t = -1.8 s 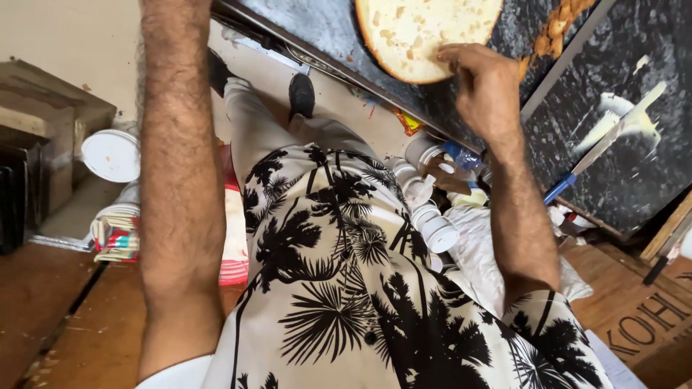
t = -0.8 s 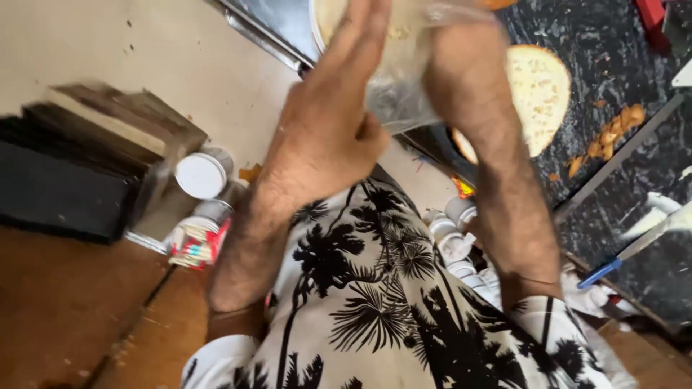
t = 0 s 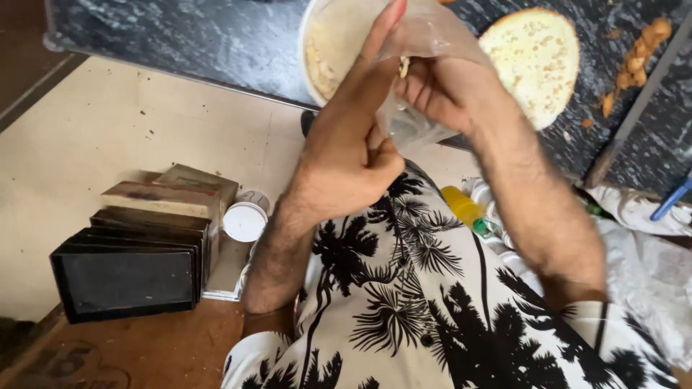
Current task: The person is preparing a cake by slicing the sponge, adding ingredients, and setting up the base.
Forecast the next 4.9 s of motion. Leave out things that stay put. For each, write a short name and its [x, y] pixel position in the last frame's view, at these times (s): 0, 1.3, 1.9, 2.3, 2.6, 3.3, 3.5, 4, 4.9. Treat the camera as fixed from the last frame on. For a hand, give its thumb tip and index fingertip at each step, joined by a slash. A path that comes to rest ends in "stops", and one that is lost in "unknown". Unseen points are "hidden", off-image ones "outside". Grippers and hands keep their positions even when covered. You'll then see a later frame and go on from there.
clear plastic bag of nuts: [416, 70] [417, 53] [394, 63] [379, 59] [374, 67] [359, 60] [360, 60] [349, 65] [361, 73]
left hand: [381, 151]/[400, 43] [371, 141]/[380, 25] [348, 91]/[345, 3] [342, 73]/outside [334, 83]/[322, 6] [325, 83]/[307, 12] [326, 85]/[306, 11] [317, 90]/[295, 24] [319, 96]/[302, 24]
right hand: [410, 24]/[392, 25] [382, 24]/[363, 15] [570, 75]/[549, 72] [570, 77]/[557, 73] [552, 85]/[541, 82] [562, 93]/[560, 84] [558, 68]/[555, 61] [565, 25]/[563, 27] [575, 56]/[572, 51]

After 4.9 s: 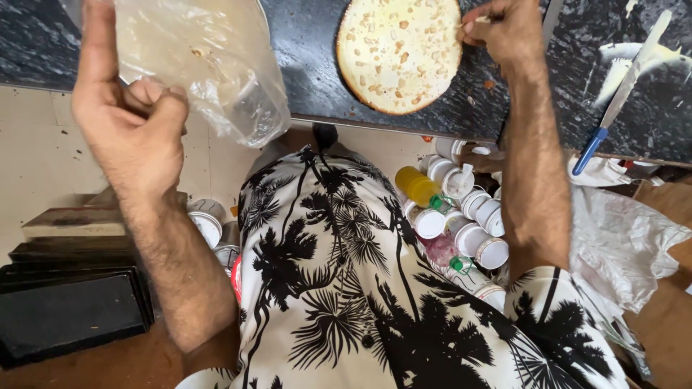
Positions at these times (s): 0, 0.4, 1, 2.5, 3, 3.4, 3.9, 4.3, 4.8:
clear plastic bag of nuts: [211, 65] [224, 68] [235, 73] [242, 75] [248, 74] [240, 65] [190, 32] [168, 38] [130, 3]
left hand: [170, 96]/[101, 14] [186, 94]/[122, 13] [194, 100]/[135, 25] [204, 105]/[150, 34] [211, 109]/[157, 36] [219, 114]/[144, 17] [190, 142]/[95, 2] [159, 144]/outside [124, 136]/outside
right hand: [470, 21]/[466, 16] [386, 40]/[386, 38] [416, 37]/[410, 42] [408, 75]/[404, 73] [425, 14]/[409, 15] [426, 9]/outside [221, 74]/[204, 52] [212, 26]/[210, 21] [221, 50]/[193, 48]

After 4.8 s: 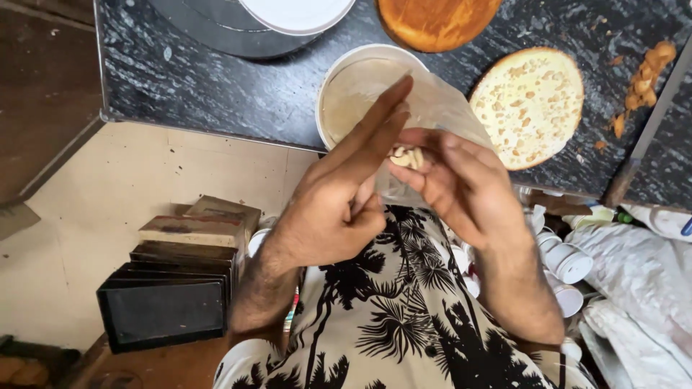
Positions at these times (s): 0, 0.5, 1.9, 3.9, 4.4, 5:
clear plastic bag of nuts: [422, 119] [419, 120] [390, 106] hidden hidden hidden
white plastic tub: [365, 97] [365, 97] [365, 97] [452, 268] [454, 271] [508, 265]
round white tub lid: [296, 11] [296, 11] [296, 11] [458, 274] [458, 277] [513, 270]
left hand: [371, 200]/[402, 112] [362, 214]/[373, 117] [372, 107]/[372, 93] unknown
right hand: [445, 139]/[414, 133] [645, 302]/[555, 234] [384, 44]/[380, 19] [448, 276]/[437, 267] [435, 261]/[435, 266] [491, 218]/[493, 213]

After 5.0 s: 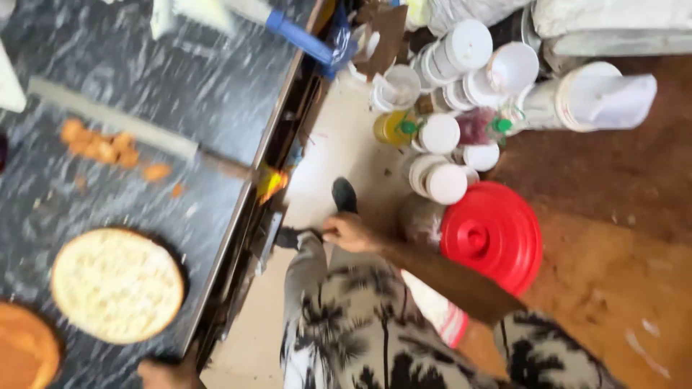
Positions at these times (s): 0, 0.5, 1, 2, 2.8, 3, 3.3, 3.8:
golden-brown sponge layer: [19, 351] [19, 351] [25, 343] [95, 337] [77, 302] [72, 309] [76, 307] [66, 315]
left hand: [204, 343]/[165, 361] [103, 386]/[96, 386] [45, 365]/[46, 378] [131, 383]/[123, 352] [93, 385]/outside [94, 388]/outside [96, 383]/outside [102, 385]/outside
right hand: [324, 237]/[324, 227] [109, 350]/[104, 331] [4, 322]/[1, 293] [120, 310]/[98, 275] [100, 308]/[58, 274] [92, 316]/[58, 281] [91, 312]/[57, 278] [95, 323]/[56, 289]

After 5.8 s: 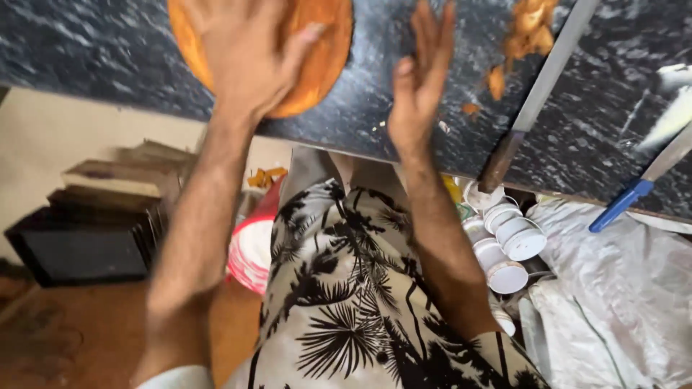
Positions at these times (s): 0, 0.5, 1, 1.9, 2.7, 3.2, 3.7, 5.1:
golden-brown sponge layer: hidden [256, 36] [253, 17] outside outside outside stops
long wooden-handled knife: [541, 86] [541, 86] [541, 86] [579, 9] [541, 10] outside [591, 5] hidden
pile of cake trimmings: [526, 30] [526, 30] [526, 30] [526, 30] outside outside outside hidden
right hand: [399, 62]/[440, 9] [412, 52]/[439, 13] [455, 82]/[489, 46] [497, 87]/[546, 58] [533, 115]/[541, 101] [583, 87]/[588, 66] [523, 117]/[530, 107] [450, 151]/[430, 137]

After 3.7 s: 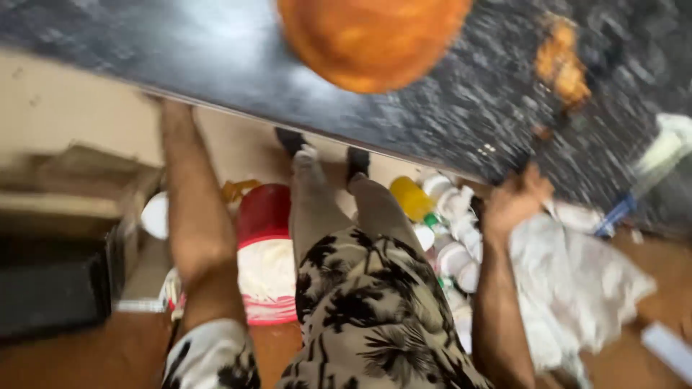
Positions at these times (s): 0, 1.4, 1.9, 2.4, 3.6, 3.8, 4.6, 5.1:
long wooden-handled knife: [578, 97] hidden [475, 218] [538, 64] stops
metal tray of cake scraps: hidden [313, 193] [180, 125] hidden hidden hidden hidden hidden
square gold cake board: hidden hidden hidden hidden hidden hidden [374, 224] [505, 238]
blue-handled palette knife: [643, 182] [643, 182] [643, 182] [643, 182] [643, 182] [643, 182] [643, 182] [674, 219]
left hand: [110, 2]/[123, 3] [288, 247]/[290, 243] [151, 156]/[167, 158] [162, 136]/[163, 132] [355, 194]/[358, 188] [362, 191]/[364, 185] [411, 255]/[367, 247] [481, 261]/[470, 235]
right hand: [521, 178]/[527, 170] [477, 212]/[466, 200] [499, 251]/[494, 236] [446, 207]/[442, 193] [380, 110]/[397, 99] [376, 120]/[395, 106] [431, 263]/[433, 263] [605, 253]/[639, 253]

